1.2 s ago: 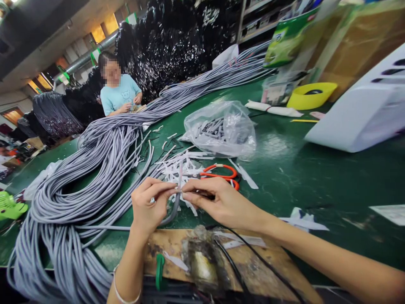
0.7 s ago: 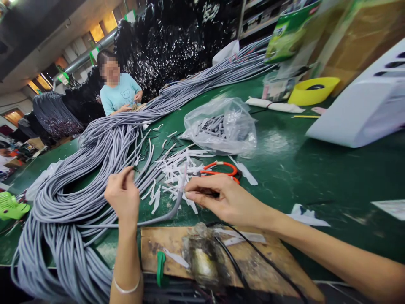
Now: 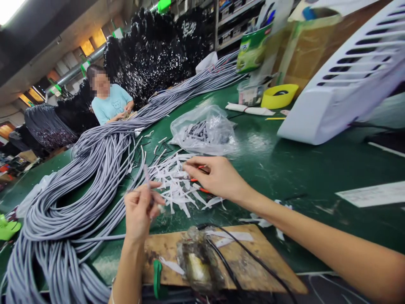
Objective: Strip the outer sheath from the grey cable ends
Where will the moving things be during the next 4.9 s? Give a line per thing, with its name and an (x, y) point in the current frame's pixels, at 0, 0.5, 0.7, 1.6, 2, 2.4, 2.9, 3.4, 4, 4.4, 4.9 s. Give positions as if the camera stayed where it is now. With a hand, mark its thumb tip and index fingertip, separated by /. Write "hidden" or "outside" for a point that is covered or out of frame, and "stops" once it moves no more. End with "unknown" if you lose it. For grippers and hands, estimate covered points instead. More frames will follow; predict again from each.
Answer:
grey cable: (150, 197) (160, 198) (154, 196) (165, 198) (176, 203) (170, 201) (163, 193) (163, 191) (173, 210) (168, 198) (167, 199)
black thread snips: (202, 169) (204, 177) (203, 177) (204, 188) (202, 190) (200, 193) hidden hidden (210, 173) (198, 187) (205, 183)
left hand: (153, 187)/(166, 188) (145, 177)/(155, 182) (135, 177)/(147, 173) (173, 192)/(180, 194) (180, 203)/(190, 203) (166, 202)/(180, 193) (164, 193)/(169, 188) (163, 194)/(167, 188) (178, 199)/(185, 195) (173, 196)/(180, 194) (173, 193)/(182, 194)
right hand: (181, 171)/(180, 176) (181, 175)/(180, 183) (179, 176)/(179, 182) (186, 186)/(196, 200) (175, 181)/(193, 202) (175, 191)/(201, 203) (176, 183)/(186, 201) (174, 189)/(184, 208) (193, 158)/(197, 178) (181, 183)/(182, 192) (185, 178)/(189, 188)

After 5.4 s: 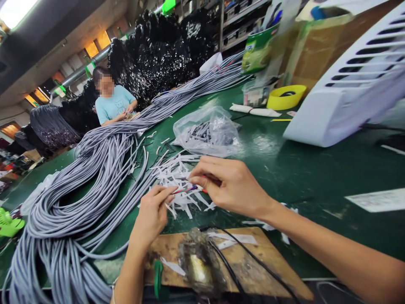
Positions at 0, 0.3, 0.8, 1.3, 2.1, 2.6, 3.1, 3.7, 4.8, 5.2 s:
grey cable: (167, 197) (163, 201) (163, 187) (163, 188) (154, 196) (165, 199) (168, 200) (169, 198) (172, 196) (146, 185)
black thread snips: (212, 179) (200, 175) hidden hidden (197, 181) (181, 198) (198, 198) (209, 196) (201, 190) (195, 211)
left hand: (170, 195)/(181, 188) (168, 198)/(177, 191) (169, 187)/(170, 182) (171, 188)/(170, 181) (159, 199)/(169, 210) (181, 210)/(183, 215) (172, 205)/(181, 218) (178, 196)/(181, 194) (183, 198)/(177, 176) (154, 176)/(154, 176)
right hand: (193, 174)/(197, 186) (189, 174)/(192, 181) (217, 180)/(211, 186) (228, 180)/(215, 181) (201, 176)/(194, 183) (178, 195)/(175, 203) (178, 190)/(184, 207) (180, 194)/(179, 191) (176, 190)/(176, 195) (180, 218)/(181, 230)

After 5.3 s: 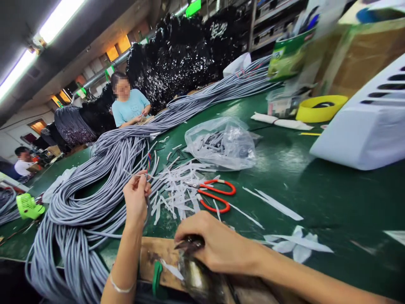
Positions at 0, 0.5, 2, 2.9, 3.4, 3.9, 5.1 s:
grey cable: (142, 177) (176, 199) (174, 198) (177, 198) (174, 208) (174, 195) (157, 190)
red-handled scissors: (213, 193) (213, 193) (213, 193) (213, 193) (213, 193) (213, 193) (200, 176)
black thread snips: (192, 243) (209, 201) (210, 190) (205, 191) (206, 188) (209, 188) (193, 222)
thin black sleeve tube: hidden hidden (189, 184) (186, 184) (179, 183) (185, 178) (163, 162)
left hand: (155, 175)/(152, 174) (179, 186)/(176, 188) (187, 188)/(187, 195) (192, 196)/(186, 196) (182, 187)/(179, 192) (185, 190)/(181, 192) (165, 185)/(164, 185)
right hand: (184, 234)/(182, 242) (187, 195)/(182, 198) (192, 185)/(193, 194) (185, 189)/(192, 201) (187, 188)/(193, 197) (188, 187)/(189, 192) (192, 177)/(195, 176)

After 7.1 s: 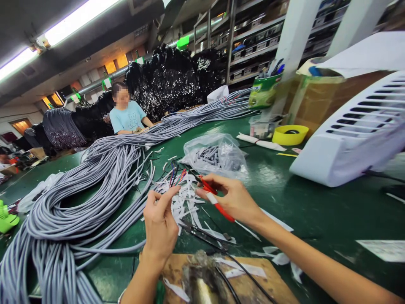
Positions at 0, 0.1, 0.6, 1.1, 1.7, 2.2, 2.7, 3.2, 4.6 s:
grey cable: (165, 198) (164, 198) (168, 201) (170, 204) (167, 205) (168, 205) outside outside hidden
red-handled scissors: (209, 191) (209, 191) (207, 193) (204, 200) (202, 206) (207, 210) (225, 189) (223, 210) (230, 196)
thin black sleeve tube: (172, 170) (172, 170) (177, 171) (188, 183) (203, 195) (188, 202) hidden hidden hidden
left hand: (165, 201)/(179, 189) (164, 203)/(183, 196) (166, 206)/(183, 216) (172, 206)/(184, 213) (175, 199)/(183, 206) (178, 201)/(185, 207) outside outside (140, 177)/(140, 186)
right hand: (192, 190)/(199, 191) (191, 190)/(198, 191) (191, 193)/(199, 193) (192, 200)/(196, 199) (192, 207)/(187, 201) (196, 207)/(207, 212) (202, 179)/(211, 192) (214, 199)/(215, 200) (199, 196)/(194, 201)

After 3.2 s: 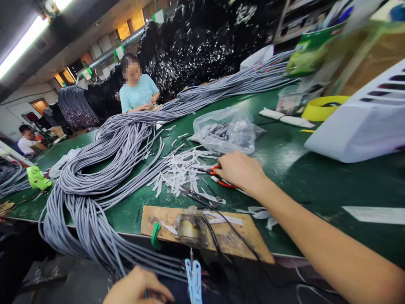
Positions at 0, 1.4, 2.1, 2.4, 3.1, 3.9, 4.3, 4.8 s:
grey cable: hidden (141, 150) (201, 163) (200, 164) (184, 162) (183, 164) stops
red-handled scissors: (220, 176) (228, 166) stops
left hand: outside/(176, 303) (147, 148)/(147, 157) (201, 167)/(207, 162) (201, 165)/(207, 164) (189, 160)/(192, 154) (190, 161)/(194, 161) (186, 162)/(191, 160) (188, 164)/(192, 161)
right hand: (214, 167)/(215, 170) (199, 164)/(194, 168) (213, 137)/(209, 153) (206, 147)/(211, 156) (200, 158)/(198, 170) (196, 161)/(193, 170) (199, 161)/(197, 170) (200, 161)/(199, 170)

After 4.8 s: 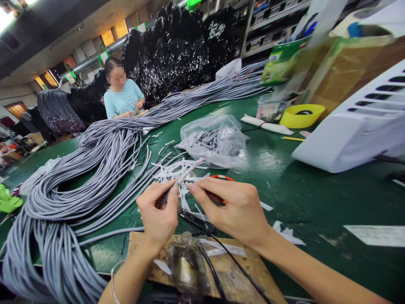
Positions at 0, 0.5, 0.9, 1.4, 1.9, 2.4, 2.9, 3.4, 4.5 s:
grey cable: (171, 188) (178, 190) (173, 189) (173, 186) (174, 188) (164, 178) (173, 185) (174, 186) (169, 187)
left hand: (177, 187)/(182, 182) (181, 190)/(186, 183) (175, 190)/(179, 180) (176, 187)/(181, 182) (173, 184)/(180, 178) (169, 176)/(178, 182) (178, 184)/(183, 180) stops
right hand: (191, 185)/(191, 195) (187, 183)/(192, 204) (185, 185)/(185, 198) (184, 186)/(183, 194) (186, 196)/(182, 203) (183, 181)/(185, 194) (184, 181)/(186, 199) (184, 185)/(182, 195) (187, 181)/(194, 199)

